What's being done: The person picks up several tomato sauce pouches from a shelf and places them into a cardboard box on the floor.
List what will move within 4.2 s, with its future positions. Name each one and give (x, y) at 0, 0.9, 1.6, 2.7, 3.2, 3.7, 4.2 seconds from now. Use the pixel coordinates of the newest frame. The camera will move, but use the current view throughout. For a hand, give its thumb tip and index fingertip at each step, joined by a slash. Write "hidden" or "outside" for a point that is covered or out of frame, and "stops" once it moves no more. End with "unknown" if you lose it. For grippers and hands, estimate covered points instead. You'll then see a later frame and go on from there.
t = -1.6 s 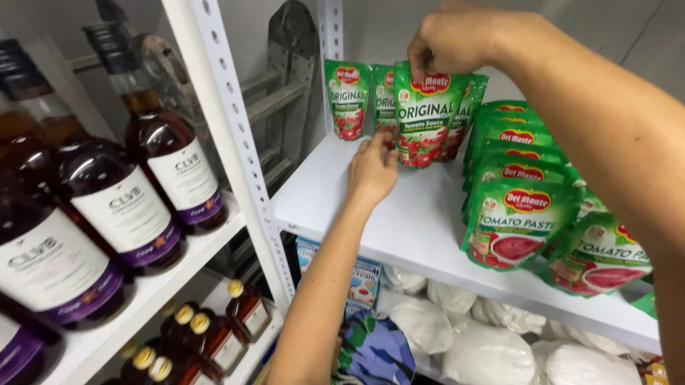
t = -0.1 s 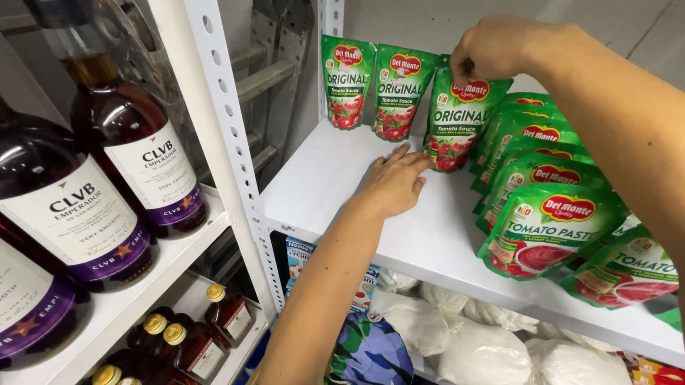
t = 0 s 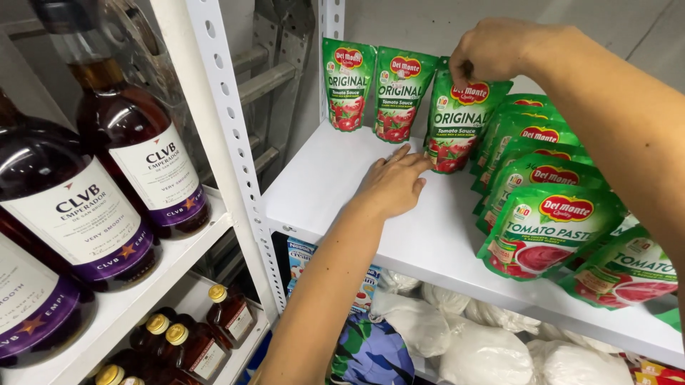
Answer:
blue and green camouflage cloth: (370, 351) (370, 351) (370, 351) (354, 363) outside (352, 367) outside
left hand: (421, 181)/(431, 162) (333, 215)/(331, 212) outside outside outside outside outside

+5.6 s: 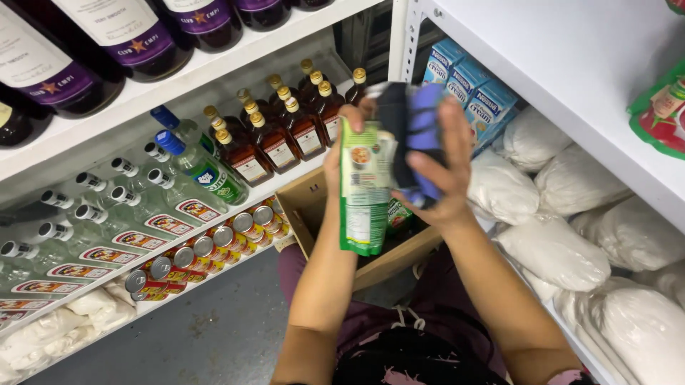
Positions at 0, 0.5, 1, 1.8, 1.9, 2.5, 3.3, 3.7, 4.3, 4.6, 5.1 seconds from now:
green Del Monte tomato sauce pouch: (364, 187) (364, 156) (333, 175) (392, 144) (393, 142) (414, 131) outside outside outside outside outside
blue and green camouflage cloth: (413, 139) (353, 233) (428, 183) (427, 192) (425, 188) (450, 195) stops
left hand: (338, 120)/(362, 125) (337, 127)/(348, 122) (320, 104)/(327, 107) (416, 117)/(410, 102) (422, 111)/(413, 97) (447, 61)/(449, 42) outside outside outside outside (639, 10)/(667, 9)
right hand: (406, 189)/(432, 152) (350, 274)/(338, 245) (438, 184)/(433, 162) (426, 179)/(432, 156) (425, 180)/(432, 156) (468, 123)/(475, 103) outside outside outside outside outside

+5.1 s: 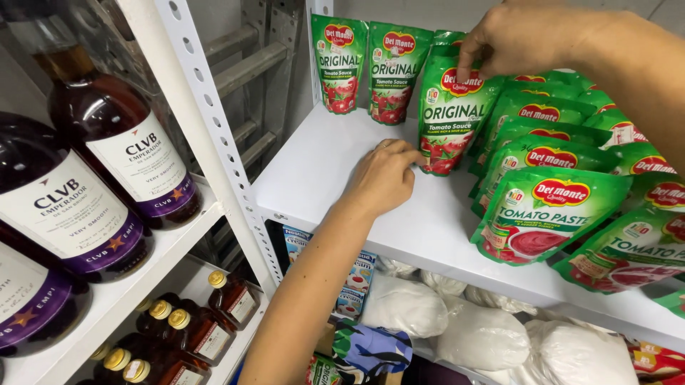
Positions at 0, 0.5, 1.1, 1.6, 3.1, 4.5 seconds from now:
blue and green camouflage cloth: (371, 352) (371, 352) (371, 352) (371, 352) (371, 352) (357, 345)
left hand: (405, 170)/(421, 164) (405, 169)/(418, 159) (407, 168)/(418, 154) (384, 141)/(393, 131) outside outside
right hand: (481, 80)/(461, 74) (484, 78)/(459, 74) (488, 73)/(463, 67) (388, 83)/(369, 72) (302, 367)/(289, 368) (355, 365)/(369, 320)

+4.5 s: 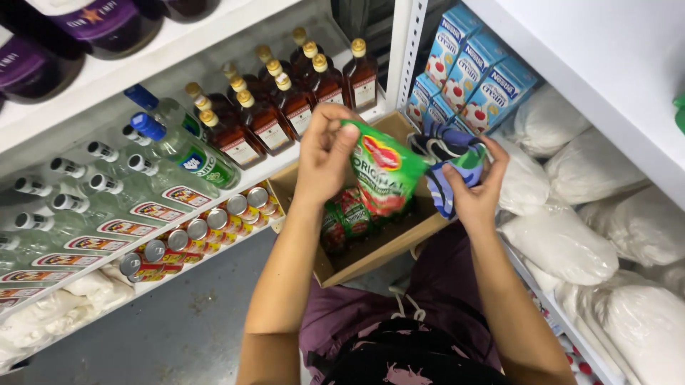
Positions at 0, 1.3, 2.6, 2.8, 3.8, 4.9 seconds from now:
green Del Monte tomato sauce pouch: (383, 171) (343, 140) (378, 143) (387, 197) (358, 166) (384, 164)
blue and green camouflage cloth: (452, 163) (410, 212) (375, 198) (381, 151) (451, 155) (443, 160)
left hand: (358, 129)/(355, 123) (327, 71)/(340, 68) (336, 152)/(380, 143) (354, 160)/(378, 151) (324, 156)/(357, 134) (340, 147)/(394, 125)
right hand: (445, 167)/(484, 140) (414, 226)/(403, 202) (373, 239)/(361, 208) (379, 195)/(366, 166) (442, 174)/(447, 139) (437, 197)/(433, 153)

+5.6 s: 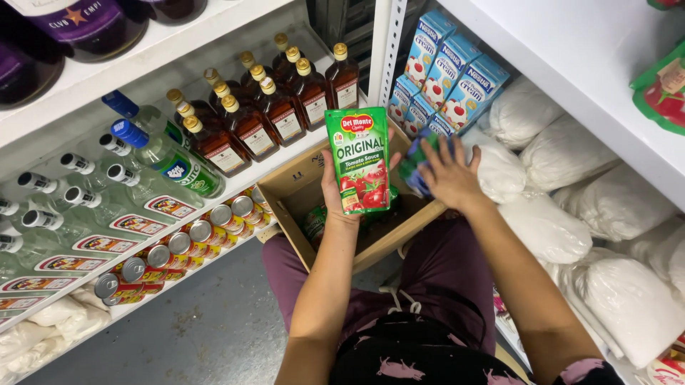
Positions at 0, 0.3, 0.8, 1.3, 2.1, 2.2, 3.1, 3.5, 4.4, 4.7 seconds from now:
green Del Monte tomato sauce pouch: (360, 160) (361, 164) (393, 161) (450, 90) outside outside outside outside outside outside
blue and green camouflage cloth: (426, 164) (418, 171) (446, 181) stops
left hand: (318, 147)/(361, 120) (317, 149)/(365, 123) (345, 135)/(405, 115) (395, 31)/(479, 19) outside outside outside stops
right hand: (423, 164)/(427, 137) (422, 167)/(427, 140) (400, 85)/(410, 80) outside outside outside outside outside outside outside

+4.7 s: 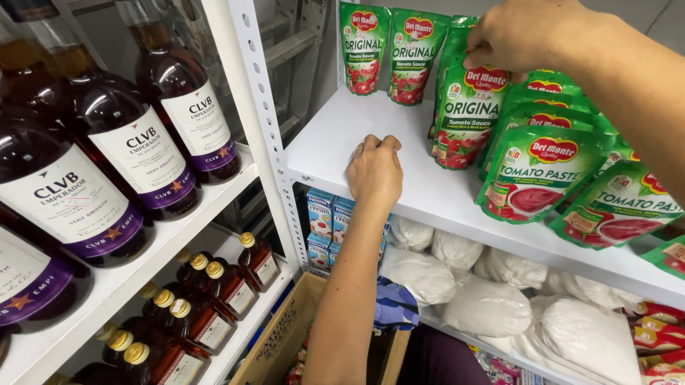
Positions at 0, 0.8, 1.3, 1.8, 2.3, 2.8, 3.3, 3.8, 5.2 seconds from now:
blue and green camouflage cloth: (395, 305) (395, 305) (395, 305) (395, 305) (395, 305) (395, 305) (395, 305) (395, 305) (347, 313)
left hand: (393, 152)/(396, 146) (394, 152)/(397, 145) (396, 150)/(399, 143) (398, 151)/(400, 144) (396, 150)/(400, 144) (385, 159)/(376, 145) (294, 338)/(291, 324) (304, 384)/(305, 382) (279, 379)/(274, 376)
right hand: (470, 61)/(473, 56) (474, 61)/(479, 56) (476, 58)/(481, 49) (469, 60)/(474, 50) (463, 72)/(476, 64) (343, 162)/(356, 146) (309, 348)/(292, 342) (319, 359)/(306, 356) (348, 336)/(333, 303)

